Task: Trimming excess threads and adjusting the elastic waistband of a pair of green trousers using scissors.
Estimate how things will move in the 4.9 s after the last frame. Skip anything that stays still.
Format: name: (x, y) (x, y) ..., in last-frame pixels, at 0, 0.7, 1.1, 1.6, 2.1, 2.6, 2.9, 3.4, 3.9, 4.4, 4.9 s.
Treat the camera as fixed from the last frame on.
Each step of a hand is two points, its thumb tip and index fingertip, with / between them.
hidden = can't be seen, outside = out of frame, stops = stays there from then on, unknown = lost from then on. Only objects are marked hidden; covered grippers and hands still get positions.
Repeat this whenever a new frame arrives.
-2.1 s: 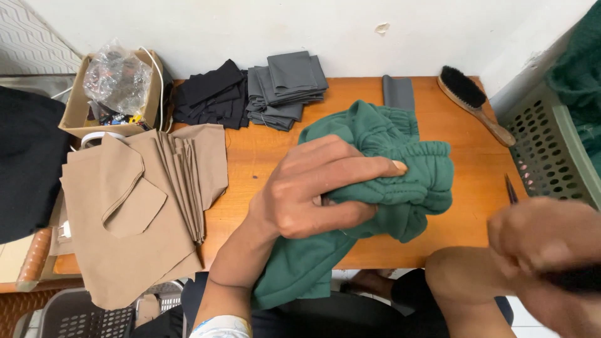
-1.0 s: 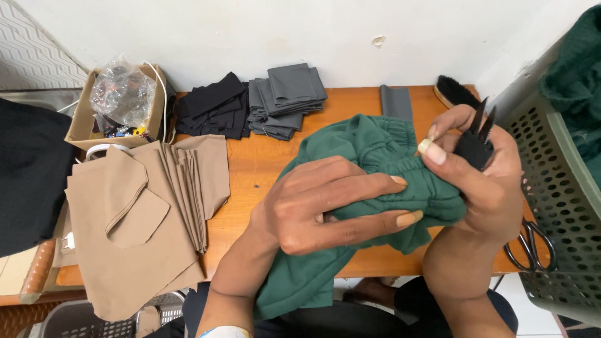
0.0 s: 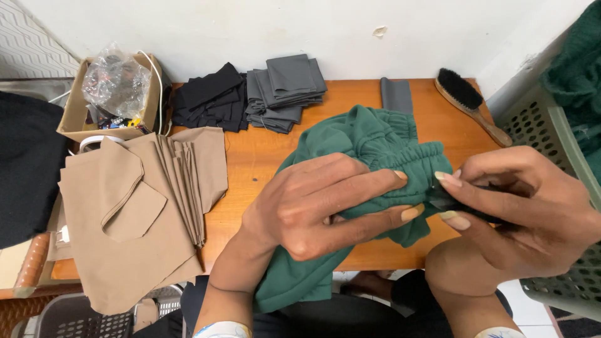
left hand: (390, 212)/(410, 206) (395, 218)/(413, 213) (396, 221)/(411, 214) (397, 222)/(413, 214) (400, 227)/(411, 217) (397, 226)/(414, 218) (395, 229)/(416, 223) (398, 233)/(414, 222) (391, 227)/(415, 220) (393, 232)/(415, 222) (398, 233)/(417, 225)
right hand: (451, 217)/(442, 183) (443, 210)/(437, 192) (446, 213)/(435, 194) (448, 214)/(439, 196) (451, 220)/(439, 197) (449, 218)/(440, 203) (451, 221)/(440, 198) (449, 223)/(440, 204) (456, 222)/(445, 199) (448, 221)/(439, 197) (452, 227)/(439, 204)

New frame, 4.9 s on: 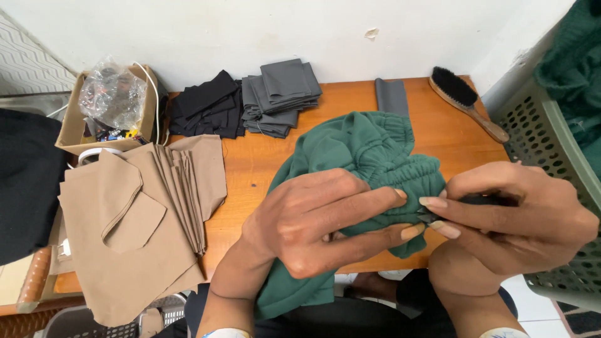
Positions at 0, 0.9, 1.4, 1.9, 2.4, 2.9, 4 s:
black thread snips: (470, 206) (455, 202) (452, 202) (451, 200) (445, 199) (445, 201) (455, 196)
left hand: (391, 235)/(409, 226) (395, 229)/(404, 221) (389, 223)/(403, 219) (389, 223)/(402, 216) stops
right hand: (447, 226)/(433, 204) (432, 218)/(417, 204) (433, 223)/(414, 209) (429, 216)/(417, 203) (419, 211)/(410, 198) (420, 215)/(408, 202) (434, 214)/(422, 195)

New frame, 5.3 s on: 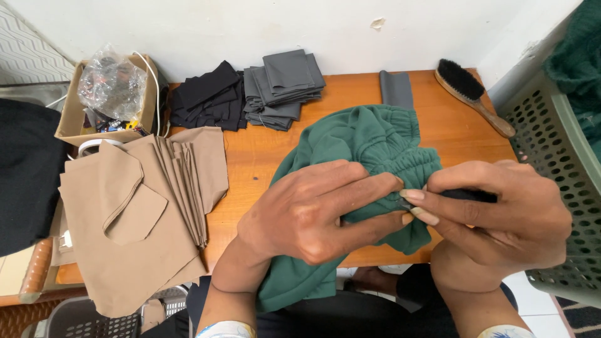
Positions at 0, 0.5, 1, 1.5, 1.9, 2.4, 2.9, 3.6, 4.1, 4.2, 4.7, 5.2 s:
green trousers: (359, 184) (358, 184) (361, 184) (363, 183) (363, 183) (362, 183) (366, 180) (375, 186) (377, 189) (376, 189) (371, 189) (370, 187)
black thread snips: (454, 196) (456, 192) (455, 195) (455, 196) (456, 198) (473, 196) (482, 163) (518, 146) (493, 158) (488, 161) (485, 178) (486, 152)
left hand: (395, 215)/(399, 210) (397, 217)/(407, 207) (395, 219)/(405, 211) (396, 213)/(405, 209) (398, 217)/(402, 212) (393, 214)/(407, 207) (408, 222)/(420, 212) (367, 186)/(362, 198) (364, 196)/(362, 198) (368, 186)/(373, 185) (362, 162)/(374, 160) (406, 201)/(424, 183)
right hand: (426, 215)/(411, 204) (432, 208)/(420, 194) (427, 214)/(415, 202) (428, 211)/(414, 199) (433, 213)/(417, 205) (458, 187)/(455, 157) (442, 165)/(443, 144) (466, 144)/(479, 139) (448, 153)/(453, 151) (443, 164)/(448, 147) (443, 179)/(449, 156) (451, 146)/(457, 137)

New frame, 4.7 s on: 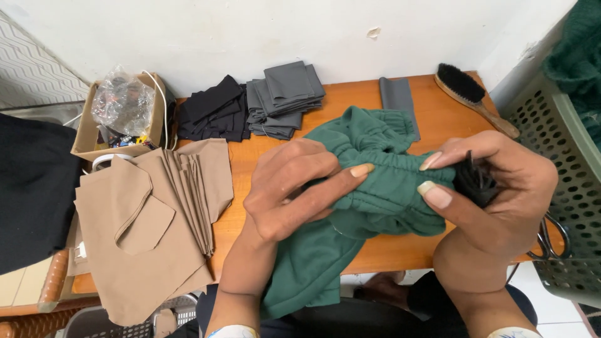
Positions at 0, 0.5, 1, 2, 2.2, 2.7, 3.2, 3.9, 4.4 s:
green trousers: (362, 194) (361, 192) (357, 189) (353, 188) (354, 188) (362, 188) (353, 187) (358, 186) (353, 179)
black thread snips: (474, 180) (474, 154) (469, 149) (466, 196) (460, 204) (454, 193) (462, 182) (498, 192) (458, 196)
left hand: (348, 168)/(359, 166) (392, 204)/(408, 187) (380, 193)/(376, 195) (385, 199)/(361, 214) (382, 203)/(361, 216) (395, 199)/(392, 195) (393, 211)/(388, 206) (387, 213)/(377, 217) (383, 203)/(357, 216)
right hand: (434, 183)/(440, 159) (440, 150)/(446, 141) (423, 131)/(449, 118) (415, 198)/(416, 173) (404, 195)/(411, 188) (412, 176)/(421, 180) (425, 161)/(426, 172) (425, 217)/(439, 157) (456, 196)/(423, 163)

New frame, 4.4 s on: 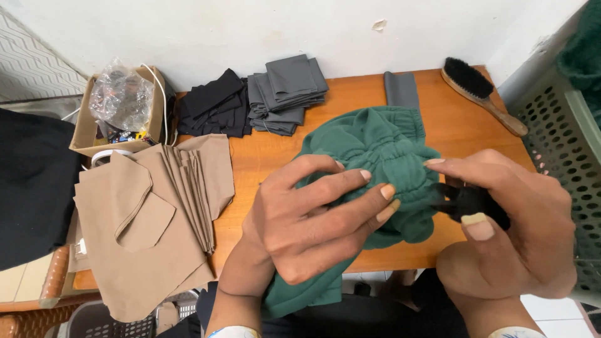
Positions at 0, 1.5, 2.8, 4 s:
black thread snips: (470, 204) (468, 199) (461, 208) (464, 171)
left hand: (391, 212)/(362, 224) (391, 214)/(380, 217) (395, 212)/(346, 233) (396, 229)/(362, 233)
right hand: (468, 205)/(432, 167) (457, 175)/(450, 162) (415, 185)/(420, 191) (431, 185)/(415, 163)

